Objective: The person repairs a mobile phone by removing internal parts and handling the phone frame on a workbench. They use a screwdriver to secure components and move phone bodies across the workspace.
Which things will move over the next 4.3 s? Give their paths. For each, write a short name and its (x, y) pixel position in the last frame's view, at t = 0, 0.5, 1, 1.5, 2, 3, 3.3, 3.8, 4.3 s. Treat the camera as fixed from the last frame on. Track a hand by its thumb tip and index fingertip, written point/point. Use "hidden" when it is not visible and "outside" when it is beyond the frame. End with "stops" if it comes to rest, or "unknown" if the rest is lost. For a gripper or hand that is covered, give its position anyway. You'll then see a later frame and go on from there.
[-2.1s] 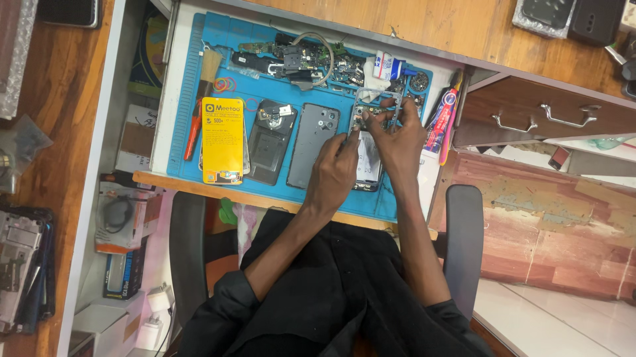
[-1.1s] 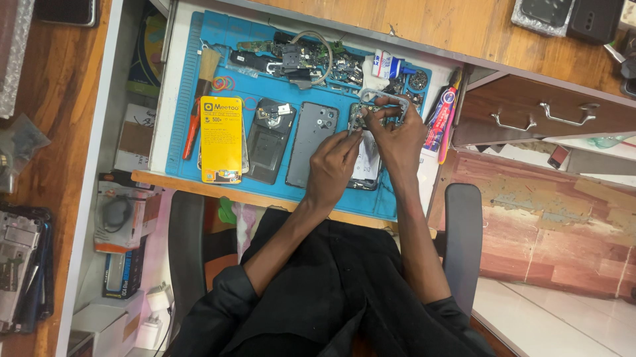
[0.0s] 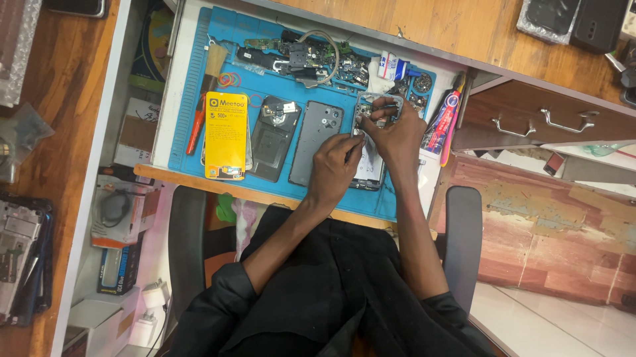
right hand: (362, 119)/(378, 105) (362, 118)/(375, 104) (358, 118)/(371, 109) (361, 122)/(371, 112) (358, 123)/(370, 112) (360, 120)/(370, 110) (359, 120)/(370, 111) (360, 119)/(372, 110) (406, 79)/(399, 74)

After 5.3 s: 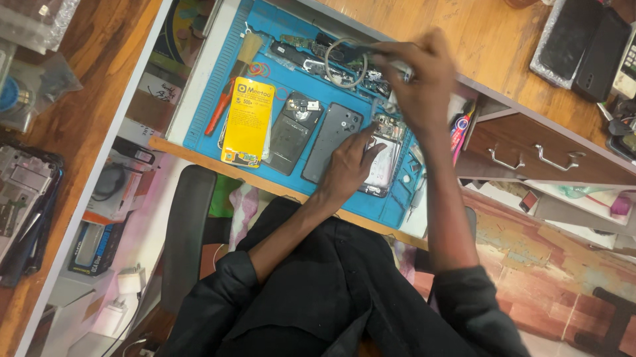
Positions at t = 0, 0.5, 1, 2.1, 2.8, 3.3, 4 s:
black motherboard cover: (383, 65) (438, 126) (390, 125) (387, 128) (387, 134) (387, 134) (393, 128)
left hand: (380, 147)/(377, 124) (377, 144)/(370, 113) (367, 151)/(368, 112) (371, 149)/(372, 114) (376, 148)/(373, 114) (372, 148)/(374, 117) (379, 159)/(374, 135)
right hand: (381, 67)/(383, 49) (454, 133)/(472, 116) (410, 123)/(408, 111) (387, 138)/(393, 113) (390, 141)/(394, 118) (392, 135)/(390, 120) (408, 133)/(417, 108)

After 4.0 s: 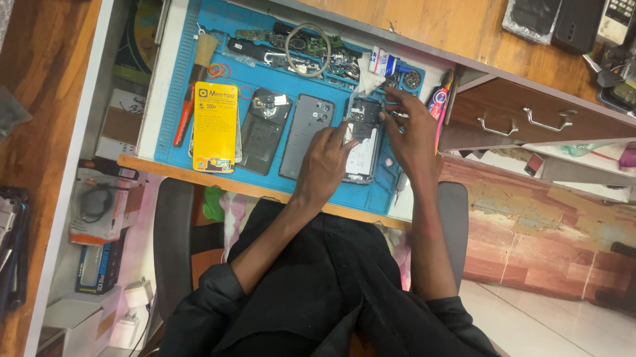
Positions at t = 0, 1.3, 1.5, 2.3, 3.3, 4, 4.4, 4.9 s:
opened phone body with white battery: (362, 140) (368, 154) (371, 156) (358, 170) (374, 139) (365, 141) (345, 120) (343, 120)
light blue phone frame: (362, 138) (368, 154) (371, 156) (358, 170) (374, 139) (365, 141) (345, 120) (343, 120)
black motherboard cover: (366, 112) (379, 136) (382, 139) (364, 156) (379, 133) (366, 114) (334, 92) (329, 93)
left hand: (355, 146)/(347, 122) (375, 117)/(373, 106) (376, 119)/(377, 114) (356, 136)/(361, 130) (350, 127)/(363, 115) (347, 127)/(351, 110) (320, 115)/(324, 100) (326, 122)/(320, 98)
right hand: (383, 115)/(388, 88) (399, 126)/(395, 118) (402, 129)/(394, 121) (381, 144)/(377, 140) (395, 140)/(386, 135) (382, 151)/(375, 146) (387, 158)/(376, 145) (380, 144)/(369, 138)

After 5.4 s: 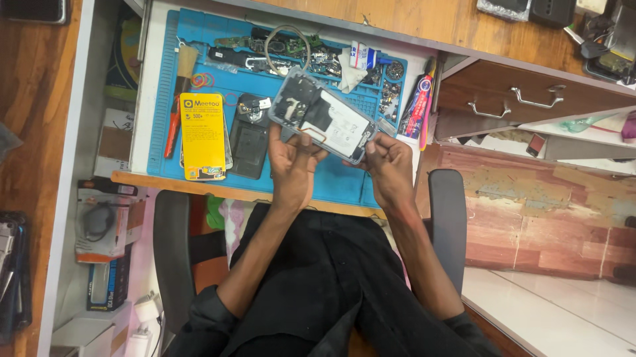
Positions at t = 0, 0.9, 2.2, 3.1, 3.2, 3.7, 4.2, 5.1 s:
opened phone body with white battery: (323, 117) (315, 126) (307, 136) (303, 155) (304, 158) (339, 181) (358, 166) (364, 153)
light blue phone frame: (323, 117) (315, 126) (307, 135) (303, 157) (304, 160) (339, 181) (358, 166) (364, 153)
black motherboard cover: (297, 100) hidden hidden (299, 150) (298, 151) (330, 228) (341, 215) hidden
left hand: (308, 135)/(286, 105) (315, 133)/(268, 102) (327, 142)/(288, 124) (323, 161)/(277, 145) (326, 164)/(280, 151) (348, 231)/(330, 238) (313, 160)/(324, 119) (342, 159)/(353, 145)
right hand: (367, 140)/(356, 141) (366, 145)/(365, 129) (344, 145)/(337, 126) (341, 146)/(339, 128) (346, 145)/(335, 128) (390, 145)/(363, 139) (401, 152)/(395, 155) (381, 156)/(370, 141)

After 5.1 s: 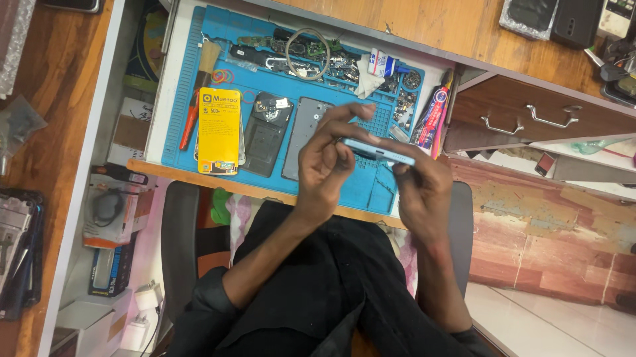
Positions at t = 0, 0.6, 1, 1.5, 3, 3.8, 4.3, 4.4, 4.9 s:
opened phone body with white battery: (379, 153) (364, 170) (336, 156) (357, 182) (369, 130) (382, 134) (393, 142) (392, 143) (382, 160)
light blue phone frame: (379, 153) (364, 170) (336, 156) (357, 182) (369, 130) (382, 134) (393, 142) (392, 143) (382, 160)
black motherboard cover: hidden hidden hidden (354, 201) (368, 168) (406, 121) (406, 112) (406, 113) (388, 131)
left hand: (359, 155)/(370, 143) (387, 172)/(369, 160) (328, 135)/(330, 130) (329, 152)/(343, 141) (327, 132)/(328, 103) (306, 136)/(315, 118) (344, 154)/(346, 114) (347, 157)/(350, 118) (352, 180)/(345, 157)
right hand: (395, 158)/(384, 143) (399, 182)/(373, 163) (367, 167)/(359, 150) (387, 164)/(374, 165) (394, 166)/(380, 141) (414, 143)/(402, 132) (424, 131)/(407, 119) (415, 130)/(405, 116) (390, 137)/(399, 113)

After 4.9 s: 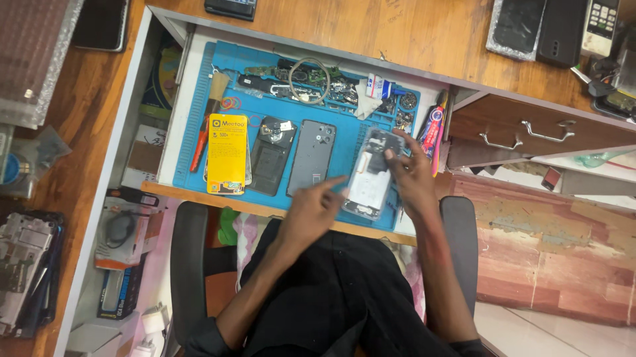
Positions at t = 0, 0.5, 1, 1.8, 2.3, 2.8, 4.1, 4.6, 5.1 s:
opened phone body with white battery: (374, 174) (355, 167) (328, 170) stops
light blue phone frame: (374, 174) (355, 167) (328, 170) stops
black motherboard cover: (383, 148) (364, 144) (359, 144) (359, 144) (359, 144) hidden hidden hidden hidden
silver precision screwdriver: hidden hidden (404, 190) (335, 145) (309, 143) (323, 132) (332, 140) (335, 140) (338, 140)
left hand: (350, 195)/(343, 174) (309, 196)/(293, 158) (311, 200)/(290, 158) (310, 198)/(294, 159) (311, 197)/(291, 157) (310, 198)/(294, 158) (317, 164)/(307, 149) (312, 159)/(308, 155) (307, 161)/(307, 154)
right hand: (385, 154)/(393, 131) (365, 155)/(386, 132) (397, 189)/(420, 180) (334, 145)/(349, 113) (309, 147)/(319, 111) (322, 136)/(334, 103) (334, 142)/(348, 114) (337, 142)/(352, 116) (339, 142)/(356, 115)

